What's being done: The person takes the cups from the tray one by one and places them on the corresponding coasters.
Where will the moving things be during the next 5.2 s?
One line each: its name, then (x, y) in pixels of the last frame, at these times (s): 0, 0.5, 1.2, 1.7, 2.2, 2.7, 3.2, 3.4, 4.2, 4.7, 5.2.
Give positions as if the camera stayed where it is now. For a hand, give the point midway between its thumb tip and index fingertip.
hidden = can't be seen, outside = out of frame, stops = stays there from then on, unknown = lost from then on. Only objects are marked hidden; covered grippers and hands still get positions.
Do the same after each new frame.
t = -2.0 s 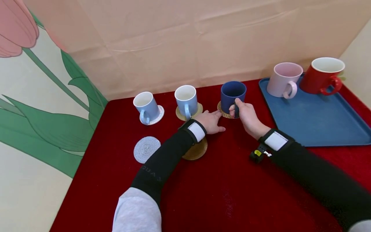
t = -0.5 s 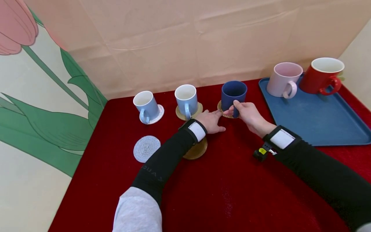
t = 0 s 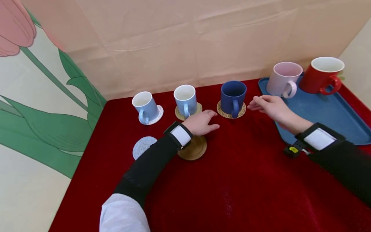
pink mug: (284, 79) (284, 79) (284, 79) (284, 79) (286, 84) (290, 93) (293, 100) (293, 104) stops
left hand: (227, 120) (222, 130) (220, 131) (220, 131) (219, 130) (219, 131) (219, 132) (219, 132) (252, 125) (288, 117) (301, 116)
right hand: (261, 99) (293, 96) (302, 84) (300, 86) (300, 92) (300, 102) (298, 110) (296, 113) (329, 110) unknown

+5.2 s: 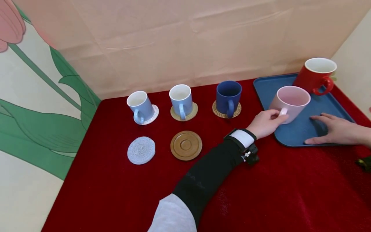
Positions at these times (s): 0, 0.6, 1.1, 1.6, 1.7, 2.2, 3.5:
pink mug: (289, 104) (290, 104) (291, 106) (294, 103) (293, 102) (284, 103) (198, 121)
left hand: (295, 116) (299, 116) (292, 115) (290, 111) (290, 110) (277, 112) (196, 136)
right hand: (320, 129) (321, 146) stops

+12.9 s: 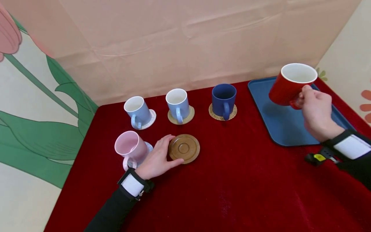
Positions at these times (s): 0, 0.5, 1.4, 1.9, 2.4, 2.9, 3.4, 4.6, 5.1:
red mug with white interior: hidden (276, 96) (215, 126) (195, 134) (186, 137) (182, 139) stops

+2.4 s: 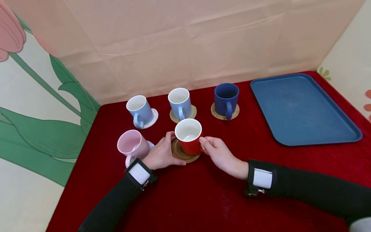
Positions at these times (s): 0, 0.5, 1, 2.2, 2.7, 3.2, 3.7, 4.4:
red mug with white interior: (189, 137) (184, 138) stops
right hand: (212, 146) (206, 148) (203, 150) (204, 158) (199, 165) (193, 166) (191, 165) (190, 165)

